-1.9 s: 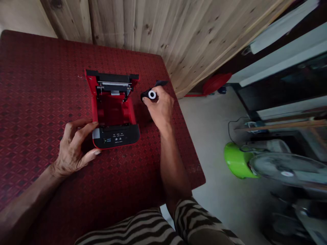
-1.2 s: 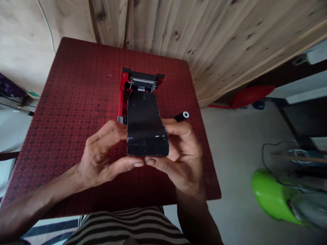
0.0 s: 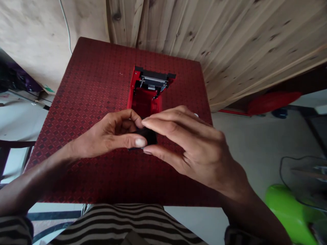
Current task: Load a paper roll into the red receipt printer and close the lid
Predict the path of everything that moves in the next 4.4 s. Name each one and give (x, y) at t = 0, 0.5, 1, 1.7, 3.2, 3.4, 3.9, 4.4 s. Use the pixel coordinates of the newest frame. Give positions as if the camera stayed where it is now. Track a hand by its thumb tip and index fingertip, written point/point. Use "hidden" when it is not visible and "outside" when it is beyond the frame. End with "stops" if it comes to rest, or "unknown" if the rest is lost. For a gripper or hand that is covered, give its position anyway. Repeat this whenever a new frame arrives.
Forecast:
red and black receipt printer lid: (154, 78) (154, 78) (154, 78) (154, 78) (149, 99) (149, 99) (155, 78) (155, 78)
black paper roll with white core: (146, 137) (152, 115) (144, 109) (143, 113) hidden hidden hidden hidden
left hand: (151, 144)/(141, 133) (149, 147)/(142, 141) (143, 137)/(141, 132) (141, 133)/(146, 122) (140, 119)/(146, 110) (140, 126)/(146, 112) (122, 109)/(135, 103) (131, 134)/(134, 120)
right hand: (149, 143)/(135, 131) (153, 122)/(146, 113) (146, 110)/(143, 109) (147, 105)/(142, 107) (149, 129)/(145, 127) (147, 128)/(145, 126) (147, 137)/(149, 126) (165, 136)/(168, 130)

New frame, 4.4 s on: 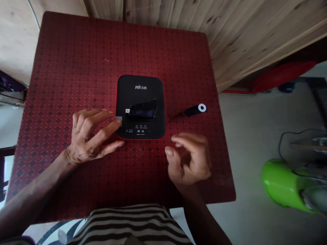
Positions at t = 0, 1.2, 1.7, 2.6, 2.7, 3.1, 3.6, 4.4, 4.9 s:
black paper roll with white core: hidden (135, 108) (134, 109) (137, 106) (136, 105) (135, 106) (137, 108) (184, 85) (175, 94)
left hand: (123, 140)/(123, 125) (125, 141)/(121, 124) (111, 142)/(103, 104) (113, 141)/(113, 110) (113, 142)/(114, 111) (115, 141)/(115, 110) (116, 141)/(115, 111) (116, 139)/(114, 109) (116, 138)/(115, 107)
right hand: (166, 143)/(168, 136) (158, 113)/(160, 87) (139, 98)/(131, 102) (138, 106)/(131, 108) (138, 105)/(133, 105) (138, 104)/(133, 105) (140, 108)/(130, 111) (184, 93)/(183, 82) (184, 98)/(178, 80)

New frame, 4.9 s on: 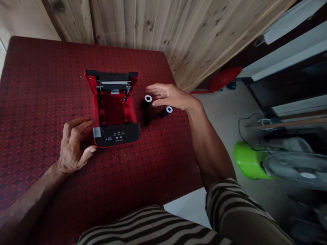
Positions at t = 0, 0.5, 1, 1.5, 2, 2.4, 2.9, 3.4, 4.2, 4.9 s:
black paper roll with white core: (167, 112) (167, 111) (146, 128) (112, 114) (112, 117) (111, 119) (109, 118) (111, 120) stops
left hand: (98, 148)/(94, 120) (97, 147)/(93, 121) (96, 147)/(94, 123) (95, 148)/(94, 122) (96, 149)/(95, 123) (95, 147)/(95, 122) (96, 147)/(94, 122) (95, 145)/(95, 120) (116, 144)/(109, 123) (88, 122)/(81, 96)
right hand: (154, 105)/(147, 91) (160, 116)/(163, 106) (147, 134)/(140, 116) (115, 115)/(109, 115) (114, 112)/(108, 115) (113, 127)/(116, 132) (116, 127)/(114, 132) (118, 122)/(116, 124) (120, 118)/(120, 130) (120, 119)/(120, 127)

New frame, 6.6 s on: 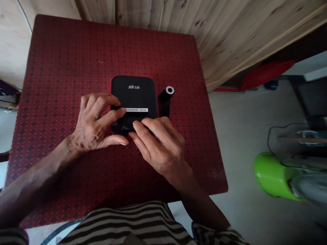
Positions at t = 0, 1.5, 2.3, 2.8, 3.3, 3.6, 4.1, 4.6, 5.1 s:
red and black receipt printer lid: (134, 94) (136, 64) stops
black paper roll with white core: hidden hidden (129, 105) (130, 103) (131, 106) (132, 105) (228, 84) (182, 85) (185, 87)
left hand: (128, 143)/(127, 114) (123, 136)/(118, 123) (123, 138)/(110, 113) (123, 140)/(105, 104) (124, 140)/(106, 104) (124, 140)/(107, 104) (123, 137)/(109, 103) (123, 136)/(109, 102) (125, 138)/(111, 105)
right hand: (135, 132)/(133, 125) (143, 148)/(148, 159) (137, 101)/(126, 101) (131, 101)/(125, 102) (133, 107)/(127, 110) (133, 107)/(123, 106) (223, 91)/(221, 76) (181, 90)/(183, 82) (169, 96)/(176, 93)

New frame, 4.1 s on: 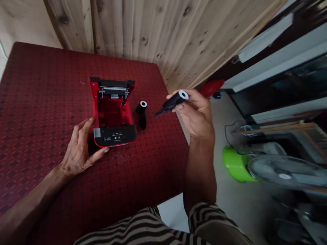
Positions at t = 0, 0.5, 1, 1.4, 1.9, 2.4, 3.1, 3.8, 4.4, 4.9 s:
black paper roll with white core: (142, 107) (142, 107) (143, 106) (145, 107) (156, 114) (160, 122) (114, 116) (111, 117) (115, 120) (114, 122)
black paper roll with white core: (176, 100) (154, 100) stops
left hand: (108, 148)/(94, 118) (108, 147)/(94, 118) (110, 148)/(96, 119) (111, 149)/(97, 118) (111, 149)/(98, 119) (111, 150)/(98, 119) (111, 151)/(98, 119) (111, 151)/(98, 119) (111, 151)/(98, 119) (88, 114)/(75, 75)
right hand: (172, 105)/(172, 95) (153, 104)/(153, 98) (144, 109)/(149, 107) (143, 109)/(143, 105) (153, 116)/(154, 109) (157, 126)/(161, 117) (117, 118)/(110, 115) (112, 115)/(108, 118) (114, 117)/(110, 118) (122, 130)/(114, 129)

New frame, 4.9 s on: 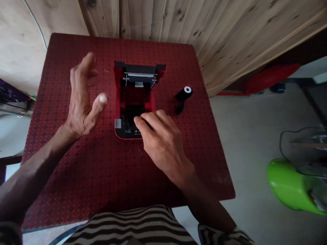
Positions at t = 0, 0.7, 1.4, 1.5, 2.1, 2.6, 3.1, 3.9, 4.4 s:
red and black receipt printer lid: (139, 73) (137, 100) stops
left hand: (108, 103)/(97, 59) (122, 126)/(132, 114) (119, 133)/(122, 110) (118, 134)/(116, 116) (124, 139)/(122, 124) (125, 139)/(120, 125) (125, 140)/(122, 121) (119, 145)/(113, 118) (119, 144)/(114, 119)
right hand: (142, 124)/(134, 122) (142, 132)/(133, 130) (143, 162)/(147, 166) (137, 164)/(145, 173) (137, 155)/(142, 166) (136, 156)/(142, 165) (159, 139)/(158, 146) (133, 105)/(129, 106) (135, 110)/(132, 113)

